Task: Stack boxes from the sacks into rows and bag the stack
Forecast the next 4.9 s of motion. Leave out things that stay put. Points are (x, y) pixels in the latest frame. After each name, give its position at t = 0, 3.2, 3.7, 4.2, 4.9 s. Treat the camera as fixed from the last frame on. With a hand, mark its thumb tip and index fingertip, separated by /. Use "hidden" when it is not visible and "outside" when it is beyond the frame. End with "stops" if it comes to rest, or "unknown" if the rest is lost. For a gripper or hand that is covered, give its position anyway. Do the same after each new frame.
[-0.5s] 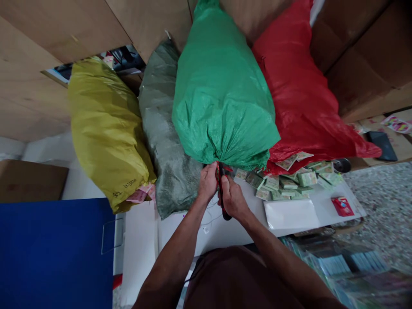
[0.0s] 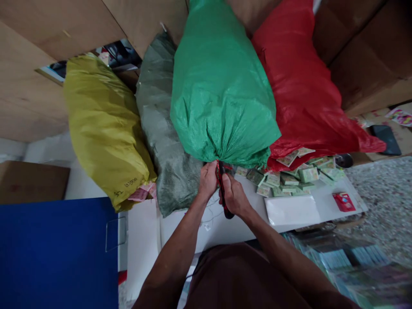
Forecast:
black and red utility knife: (227, 193) (230, 187) (255, 195) (243, 192) (225, 190)
right hand: (224, 173)/(219, 186) (226, 174)/(220, 180) (257, 181)/(248, 189) (238, 178)/(234, 186) (224, 174)/(218, 181)

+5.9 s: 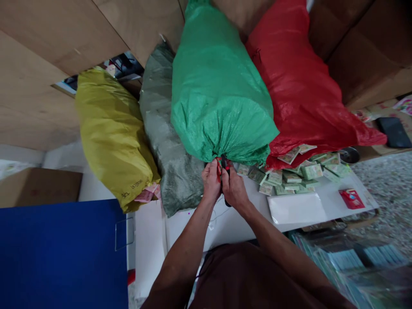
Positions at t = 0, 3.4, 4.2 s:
green woven sack: (220, 94) (228, 93) (212, 103)
left hand: (216, 158)/(218, 168) (215, 164)/(206, 161) (217, 171)/(216, 169)
right hand: (224, 171)/(223, 167) (290, 180)/(284, 176) (219, 165)/(218, 164)

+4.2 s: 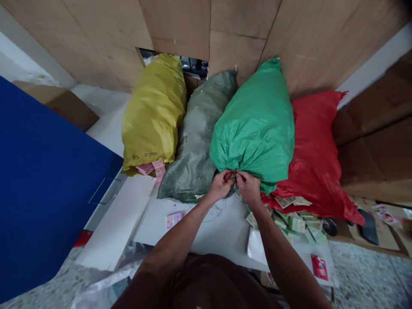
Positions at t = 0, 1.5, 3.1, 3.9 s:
red tie string: (232, 175) (234, 178) (206, 192) (216, 180)
right hand: (238, 175)/(235, 174) (242, 175)/(242, 179) (207, 220)/(206, 220) (252, 195)/(245, 205)

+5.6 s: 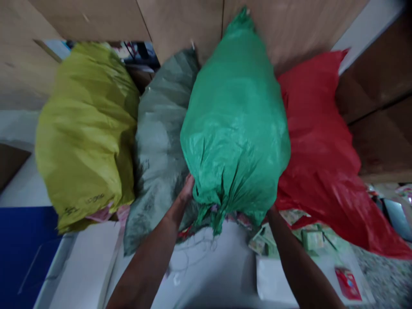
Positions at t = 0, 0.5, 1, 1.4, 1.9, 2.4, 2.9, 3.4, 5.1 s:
green woven sack: (237, 129) (232, 163) (232, 163) (232, 163) (232, 163) (232, 163) (232, 163) (232, 163) (234, 153)
small purple box: (153, 288) (153, 288) (153, 288) (153, 288) (159, 277) (159, 280) (150, 299) (209, 291) (205, 279)
left hand: (201, 170)/(203, 169) (183, 209)/(182, 203) outside outside/(152, 297) (164, 285)/(157, 276) (161, 283)/(155, 277) (155, 296)/(146, 291) (211, 298)/(202, 288) (217, 225)/(221, 208)

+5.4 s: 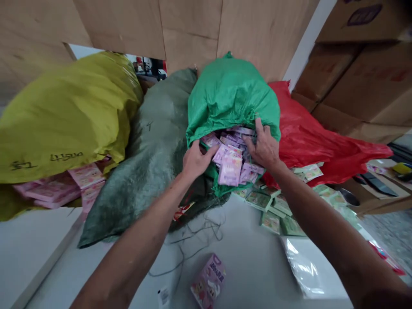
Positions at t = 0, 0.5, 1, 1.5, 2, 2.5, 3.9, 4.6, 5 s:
green woven sack: (233, 105) (234, 110) (239, 112) stops
small purple box: (209, 282) (209, 282) (219, 272) (211, 295) (188, 305) (217, 279) (211, 278) (211, 274) (210, 274)
small purple box: hidden (232, 242) (232, 242) (232, 242) (232, 242) (224, 238) (218, 257) (217, 254) (217, 253)
small purple box: hidden (248, 216) (248, 216) (249, 226) (241, 242) (266, 232) (226, 258) (225, 256) (224, 254)
small purple box: hidden hidden hidden hidden hidden (246, 235) (251, 228) (238, 296) (237, 298)
small purple box: hidden hidden hidden hidden hidden outside outside outside (245, 295)
left hand: (216, 148)/(205, 146) (224, 182)/(216, 166) (220, 299)/(211, 279) outside outside (225, 298)/(209, 284) (234, 303)/(208, 277) (238, 297)/(208, 279) (236, 296)/(208, 279)
right hand: (245, 137)/(256, 119) (258, 168)/(255, 161) (265, 237)/(263, 232) (253, 251)/(261, 240) (238, 267)/(249, 253) (268, 272)/(273, 265) (250, 237)/(247, 222) (253, 288)/(244, 287) (241, 243)/(246, 236)

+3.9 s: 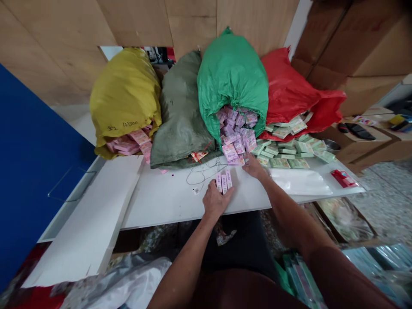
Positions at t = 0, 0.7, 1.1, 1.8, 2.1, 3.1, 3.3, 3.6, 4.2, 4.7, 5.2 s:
small purple box: (243, 159) (232, 179) (231, 181) (230, 182) (234, 182) (232, 174) stops
small purple box: (230, 153) (230, 153) (231, 163) (230, 186) (238, 185) (237, 173) (237, 174) (241, 173) (240, 174) (239, 176) (234, 175)
small purple box: hidden hidden hidden hidden hidden (250, 144) (250, 144) (249, 145) (257, 161) (248, 173) (240, 173)
left hand: (231, 188)/(217, 182) (233, 185)/(217, 183) (232, 185)/(217, 184) (229, 199)/(215, 179) (225, 198)/(218, 171) (225, 190)/(229, 177) (224, 190)/(227, 176) (223, 193)/(216, 172) (223, 191)/(215, 173) (224, 191)/(218, 173) (224, 190)/(221, 176)
right hand: (244, 168)/(242, 160) (241, 180)/(238, 187) (237, 168)/(242, 167) (243, 189)/(242, 183) (234, 201)/(239, 172) (233, 192)/(233, 165) (244, 167)/(244, 159) (240, 149)/(240, 154) (264, 166)/(261, 167) (252, 176)/(252, 179) (241, 181)/(238, 174)

